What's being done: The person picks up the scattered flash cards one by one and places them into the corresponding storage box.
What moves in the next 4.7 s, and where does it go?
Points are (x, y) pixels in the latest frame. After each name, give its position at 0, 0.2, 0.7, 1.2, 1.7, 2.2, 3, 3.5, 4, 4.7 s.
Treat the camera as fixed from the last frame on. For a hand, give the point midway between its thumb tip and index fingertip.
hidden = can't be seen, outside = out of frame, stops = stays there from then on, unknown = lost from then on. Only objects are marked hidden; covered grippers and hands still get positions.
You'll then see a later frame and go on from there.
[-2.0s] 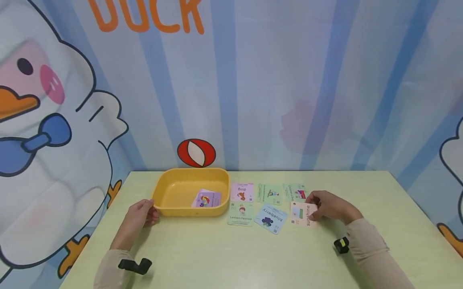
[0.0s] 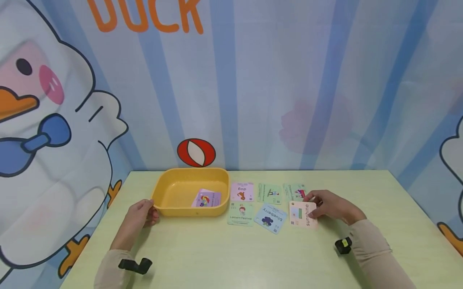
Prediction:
peach "sunshine" flash card: (303, 214) (303, 214) (303, 213) (303, 212) (304, 212) (305, 211) (306, 210) (304, 208) (302, 205) (295, 201)
right hand: (300, 205) (299, 204) (300, 202) (300, 201) (300, 199) (302, 199) (302, 198) (301, 195) (299, 192) (295, 189)

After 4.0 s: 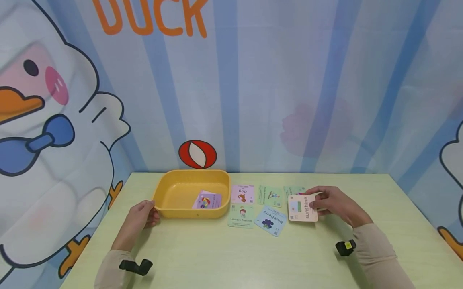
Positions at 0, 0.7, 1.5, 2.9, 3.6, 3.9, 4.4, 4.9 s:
peach "sunshine" flash card: (302, 208) (296, 204) (286, 199) (257, 194) (245, 192) (239, 191) (229, 193) (221, 193)
right hand: (299, 194) (295, 191) (287, 187) (261, 183) (250, 181) (245, 180) (237, 182) (230, 183)

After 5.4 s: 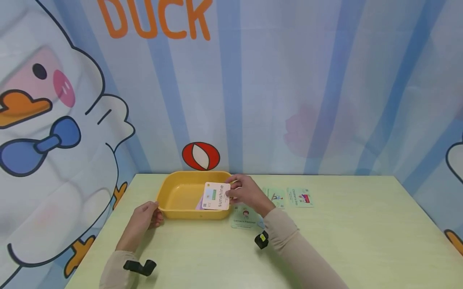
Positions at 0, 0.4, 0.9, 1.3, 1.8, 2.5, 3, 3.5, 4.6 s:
peach "sunshine" flash card: (216, 196) (213, 194) (210, 192) stops

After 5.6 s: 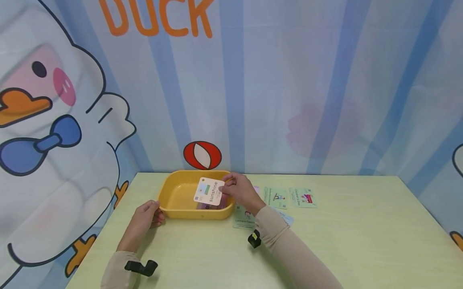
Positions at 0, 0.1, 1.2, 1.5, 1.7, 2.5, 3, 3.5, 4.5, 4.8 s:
peach "sunshine" flash card: (209, 191) (209, 191) (209, 188) (210, 188) (210, 189) (210, 196) (211, 197) (214, 203) stops

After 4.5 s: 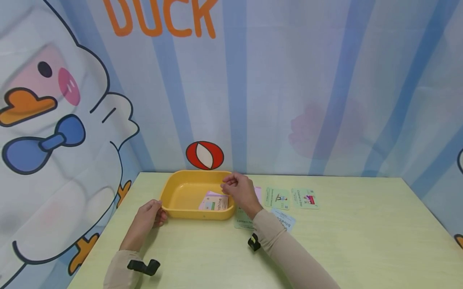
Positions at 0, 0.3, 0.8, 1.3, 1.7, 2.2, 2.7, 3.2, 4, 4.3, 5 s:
right hand: (223, 181) (223, 181) (231, 180) (245, 183) (262, 183) (287, 185) (295, 189) (298, 192) stops

